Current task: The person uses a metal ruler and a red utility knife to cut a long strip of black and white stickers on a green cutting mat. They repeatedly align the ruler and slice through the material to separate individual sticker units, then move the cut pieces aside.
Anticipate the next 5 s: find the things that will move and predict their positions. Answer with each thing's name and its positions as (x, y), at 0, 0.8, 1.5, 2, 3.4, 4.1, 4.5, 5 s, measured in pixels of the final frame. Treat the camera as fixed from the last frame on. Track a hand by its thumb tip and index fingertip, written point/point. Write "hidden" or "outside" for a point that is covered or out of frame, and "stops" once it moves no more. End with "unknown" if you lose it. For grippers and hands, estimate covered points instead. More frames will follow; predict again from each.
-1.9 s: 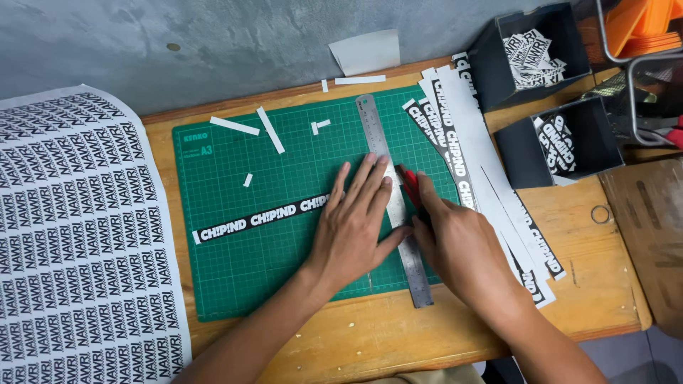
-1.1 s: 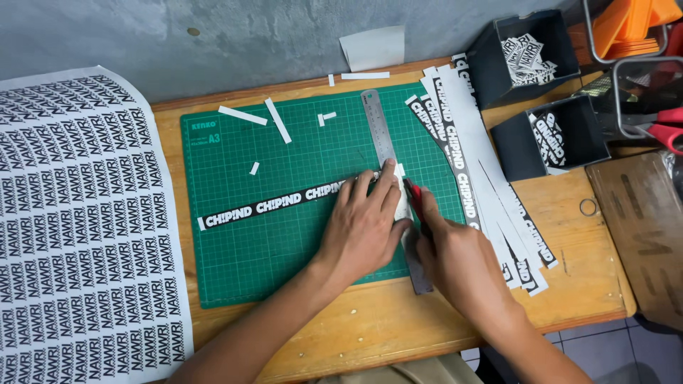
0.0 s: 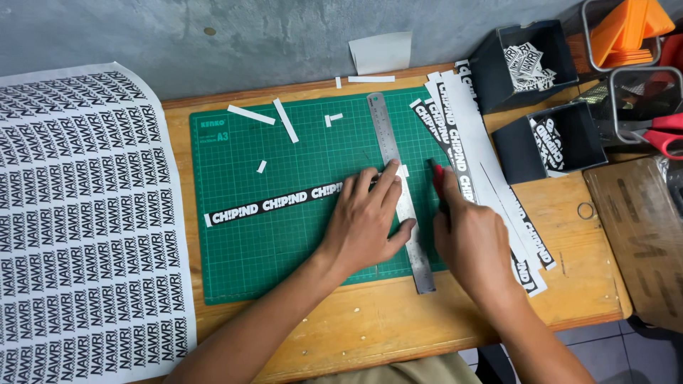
metal ruler: (400, 193) (400, 193) (402, 195) (405, 199) (352, 215) (355, 200) (353, 196) (351, 196)
red utility knife: (441, 187) (415, 189) (447, 188) (440, 155) (410, 179) (405, 179) (399, 188) (398, 187)
left hand: (412, 224)/(398, 185) (407, 224)/(397, 185) (417, 225)/(395, 191) (427, 226)/(399, 167) (377, 245)/(354, 171) (371, 228)/(350, 160) (370, 230)/(344, 167) (370, 238)/(351, 176)
right hand: (446, 220)/(446, 173) (420, 225)/(419, 176) (447, 217)/(455, 173) (437, 180)/(448, 138) (411, 203)/(414, 162) (407, 203)/(409, 160) (399, 210)/(399, 165) (398, 213)/(396, 166)

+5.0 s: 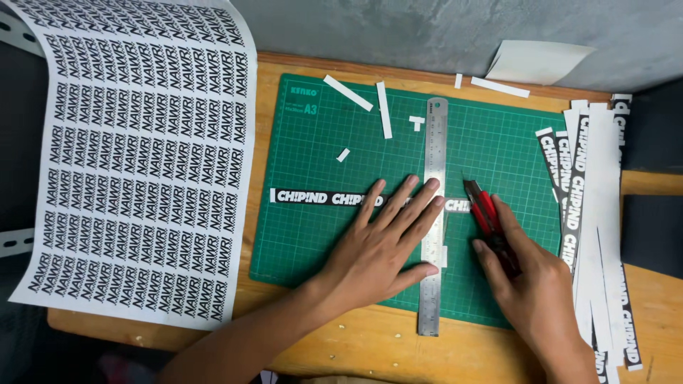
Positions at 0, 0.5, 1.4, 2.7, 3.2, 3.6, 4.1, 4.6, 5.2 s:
red utility knife: (489, 222) (492, 223) (489, 223) (481, 231) (475, 235) stops
black and white CHIPIND sticker strip: (384, 202) (384, 202) (384, 202) (385, 204) (386, 196) (390, 188) stops
left hand: (439, 269)/(444, 199) (438, 269)/(443, 199) (438, 269)/(438, 199) (438, 272)/(438, 197) (407, 246)/(401, 208) (435, 266)/(411, 197) stops
right hand: (478, 250)/(495, 198) (481, 250)/(498, 199) (480, 250)/(498, 198) (475, 256)/(490, 206) (469, 258)/(476, 231) (462, 266)/(472, 233) (469, 264)/(476, 236) stops

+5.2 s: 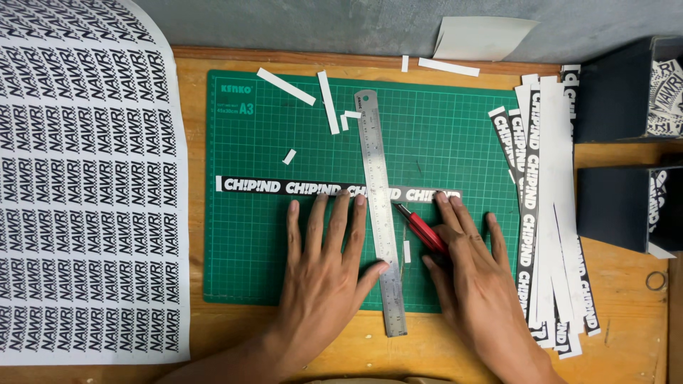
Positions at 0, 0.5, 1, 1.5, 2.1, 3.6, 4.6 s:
black and white CHIPIND sticker strip: (343, 190) (342, 190) (342, 190) (342, 190) (342, 190) (335, 188) (327, 194)
small white paper scrap: (352, 114) (352, 114) (352, 114) (352, 114) (352, 114) (352, 114) (338, 117)
left hand: (391, 263)/(363, 198) (392, 264)/(362, 198) (392, 265)/(362, 198) (391, 265)/(362, 197) (392, 265)/(362, 198) (393, 265)/(354, 195) (383, 270)/(386, 207)

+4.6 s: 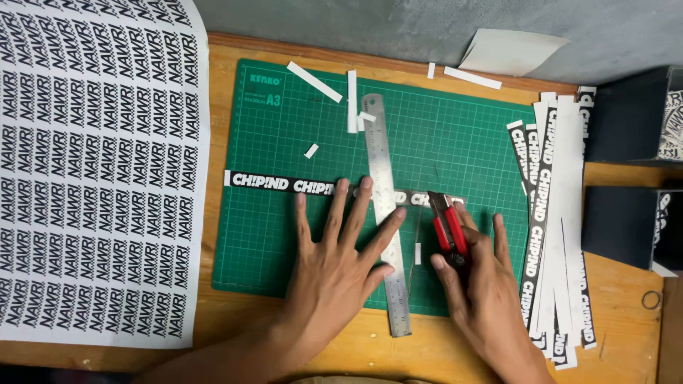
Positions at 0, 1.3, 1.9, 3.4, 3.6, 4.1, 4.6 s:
metal ruler: (386, 214) (353, 211) (353, 210) (353, 210) (353, 210) (353, 211) (386, 220)
small white paper scrap: (367, 116) (313, 121) (313, 121) (313, 121) (313, 121) (313, 121) (384, 122)
left hand: (396, 269)/(407, 207) (392, 263)/(367, 190) (393, 262)/(368, 190) (390, 262)/(366, 192) (389, 262)/(366, 189) (379, 254)/(348, 181) (397, 272)/(391, 189)

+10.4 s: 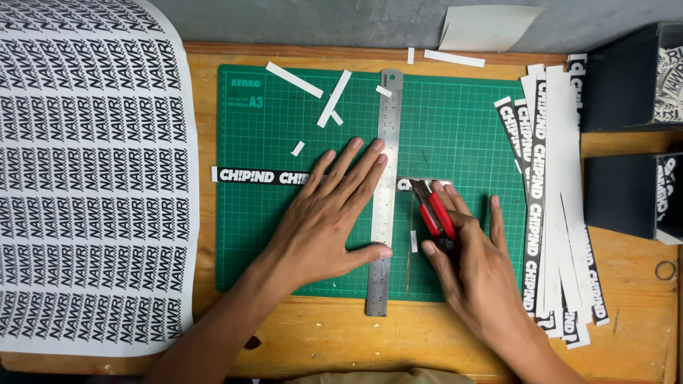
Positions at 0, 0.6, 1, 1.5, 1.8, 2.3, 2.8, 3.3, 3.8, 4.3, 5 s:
metal ruler: (384, 192) (384, 193) (384, 192) (385, 192) (384, 193) (385, 190) (385, 189) (384, 192) (383, 196) (379, 206) (379, 208)
red utility knife: (434, 214) (433, 215) (434, 215) (434, 215) (434, 215) (436, 215) (435, 215) (434, 215) (482, 206) (416, 217) (411, 216)
left hand: (393, 252)/(387, 158) (394, 252)/(388, 159) (394, 253)/(387, 160) (395, 256)/(387, 161) (394, 256)/(387, 160) (393, 258)/(388, 161) (393, 256)/(386, 161) (390, 257)/(389, 166) (390, 255)/(387, 166) (385, 265)/(381, 173) (387, 268)/(380, 174)
right hand: (427, 247)/(437, 215) (426, 247)/(437, 217) (427, 248)/(437, 216) (428, 247)/(438, 219) (428, 247)/(437, 217) (427, 246)/(437, 219) (427, 246)/(437, 220) (426, 247)/(437, 219) (464, 231)/(482, 197) (410, 244)/(419, 190) (406, 240)/(416, 189)

